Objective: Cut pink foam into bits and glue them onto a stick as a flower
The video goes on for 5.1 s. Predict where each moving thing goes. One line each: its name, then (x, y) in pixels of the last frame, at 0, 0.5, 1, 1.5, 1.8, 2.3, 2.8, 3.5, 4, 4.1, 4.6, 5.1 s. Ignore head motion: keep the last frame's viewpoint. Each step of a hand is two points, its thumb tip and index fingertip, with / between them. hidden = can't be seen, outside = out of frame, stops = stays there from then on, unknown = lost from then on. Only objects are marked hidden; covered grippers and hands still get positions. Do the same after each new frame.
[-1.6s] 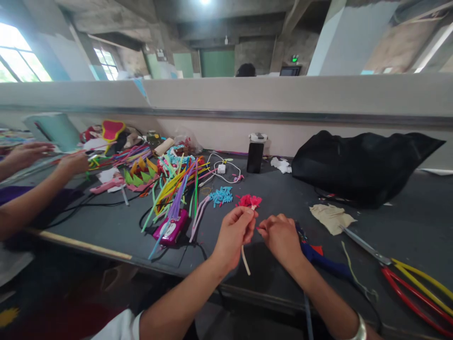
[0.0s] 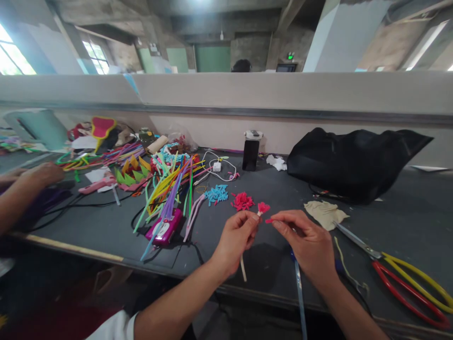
pale stick with pink flower head: (260, 213) (264, 218) (265, 220) (266, 221) (266, 221) (266, 221) (267, 222) (266, 221) (267, 224) (267, 224) (260, 214) (250, 210)
left hand: (262, 215)/(260, 225) (266, 219)/(264, 228) (266, 221)/(265, 229) (266, 223)/(266, 229) (266, 224)/(266, 229) (265, 223)/(266, 229) (266, 224)/(266, 230) (266, 222)/(265, 230) (268, 225)/(267, 232) (268, 226)/(268, 232) (260, 215)/(263, 226) (249, 212)/(251, 221)
right hand: (276, 222)/(274, 221) (278, 220)/(276, 219) (277, 221)/(276, 221) (276, 220)/(277, 221) (277, 221)/(277, 221) (276, 223)/(277, 218) (289, 217)/(291, 219) (279, 223)/(278, 220) (280, 224)/(278, 223) (279, 223)/(278, 223) (293, 214)/(291, 210) (265, 222)/(261, 222)

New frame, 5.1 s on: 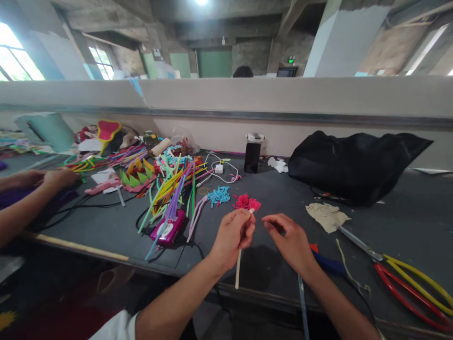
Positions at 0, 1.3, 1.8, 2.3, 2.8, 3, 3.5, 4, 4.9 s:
pale stick with pink flower head: (252, 211) (262, 215) (263, 217) (262, 215) (266, 222) (267, 223) (268, 224) (268, 224) (265, 220)
small pink foam bit: hidden (263, 227) (264, 226) (264, 227) (275, 225) (275, 225) (275, 225) (275, 225) hidden
left hand: (251, 212)/(253, 221) (263, 216)/(264, 226) (265, 218)/(261, 230) (263, 217)/(260, 229) (265, 224)/(264, 232) (266, 226)/(266, 234) (266, 227)/(267, 235) (265, 228)/(268, 236) (264, 223)/(266, 232)
right hand: (267, 223)/(263, 223) (268, 231)/(264, 230) (265, 230)/(266, 227) (269, 232)/(267, 233) (282, 227)/(281, 232) (281, 227)/(281, 231) (281, 227)/(281, 231) (280, 226)/(281, 231) (289, 224)/(289, 219)

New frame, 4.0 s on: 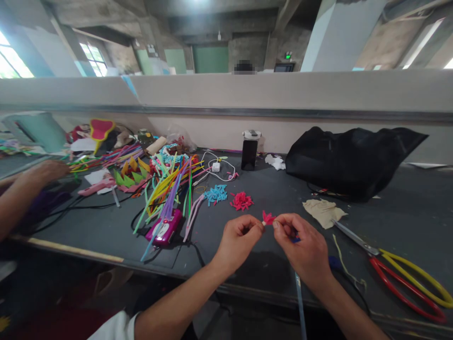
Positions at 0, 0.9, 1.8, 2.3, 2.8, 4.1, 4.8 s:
pale stick with pink flower head: (265, 223) (261, 218) (266, 222) (266, 223) (260, 218) (247, 206) (244, 204)
left hand: (262, 226)/(264, 235) (260, 221)/(262, 230) (267, 225)/(266, 232) (266, 225)/(266, 233) (261, 219)/(262, 229) (249, 211)/(250, 217) (246, 207)/(250, 212)
right hand: (276, 224)/(277, 230) (285, 222)/(285, 217) (279, 225)/(276, 225) (278, 225)/(275, 225) (288, 224)/(288, 217) (319, 239)/(314, 225) (310, 246)/(306, 238)

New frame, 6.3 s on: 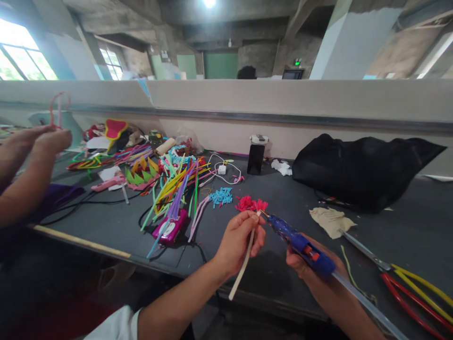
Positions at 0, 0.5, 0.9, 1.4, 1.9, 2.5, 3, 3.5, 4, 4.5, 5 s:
pale stick with pink flower head: (258, 213) (259, 214) (259, 214) (258, 213) (258, 213) (246, 201) (233, 199) (226, 196) (239, 203) (247, 203) (258, 210)
blue hot glue gun: (302, 246) (301, 246) (302, 246) (301, 246) (300, 246) (293, 234) (295, 244) (296, 234) stops
small pink foam bit: hidden hidden hidden hidden hidden hidden hidden hidden hidden (255, 215) (260, 230)
left hand: (259, 215)/(263, 223) (260, 215)/(264, 223) (259, 215)/(263, 224) (259, 215)/(263, 223) (257, 216)/(263, 224) (246, 205)/(250, 210) (234, 204)/(238, 208) (229, 200)/(233, 205) (241, 206)/(244, 212) (249, 205)/(252, 211) (260, 211)/(262, 217)
right hand: (283, 255)/(290, 261) (284, 254)/(295, 264) (284, 254)/(296, 264) (282, 254)/(298, 267) (283, 254)/(299, 266) (296, 241)/(299, 234) (298, 255)/(300, 247) (250, 216)/(250, 217) (234, 210)/(236, 205) (260, 217)/(253, 217) (263, 231)/(261, 236)

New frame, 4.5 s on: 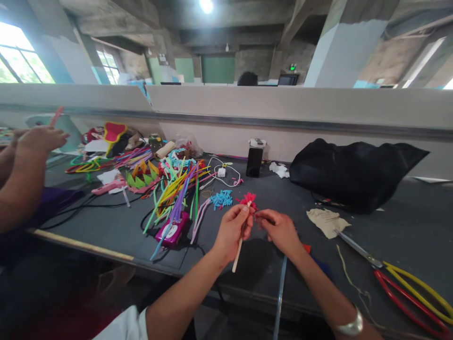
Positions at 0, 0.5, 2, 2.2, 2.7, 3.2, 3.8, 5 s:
pale stick with pink flower head: (248, 205) (259, 212) (269, 221) stops
small pink foam bit: (256, 216) (260, 231) (274, 222) stops
left hand: (250, 207)/(253, 213) (261, 213)/(262, 218) (270, 223)/(269, 231) stops
right hand: (260, 218)/(253, 218) (264, 231)/(261, 237) (281, 223)/(279, 223) stops

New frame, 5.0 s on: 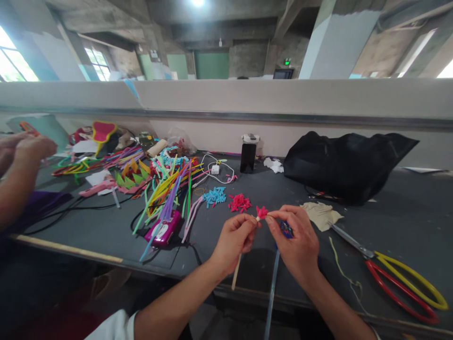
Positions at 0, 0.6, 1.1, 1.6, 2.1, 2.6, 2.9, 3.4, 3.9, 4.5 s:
pale stick with pink flower head: (258, 218) (256, 214) (254, 212) (234, 199) (234, 200) (246, 205) (254, 210) (247, 209) (251, 212) (258, 216)
small pink foam bit: hidden hidden hidden hidden hidden (255, 224) (256, 219) (256, 225) (261, 222) (267, 219)
left hand: (258, 220)/(259, 228) (256, 216)/(260, 223) (254, 215)/(252, 221) (235, 202)/(233, 209) (236, 203)/(233, 209) (246, 208)/(246, 214) (254, 212)/(254, 220) (256, 216)/(253, 223) (258, 218)/(257, 224) (258, 218)/(257, 224)
right hand: (269, 218)/(271, 217) (281, 217)/(281, 217) (274, 216)/(273, 215) (260, 213)/(257, 214) (241, 208)/(245, 204) (258, 223)/(256, 223) (261, 221)/(256, 219) (258, 225)/(259, 221) (266, 222)/(265, 224) (274, 222)/(273, 225)

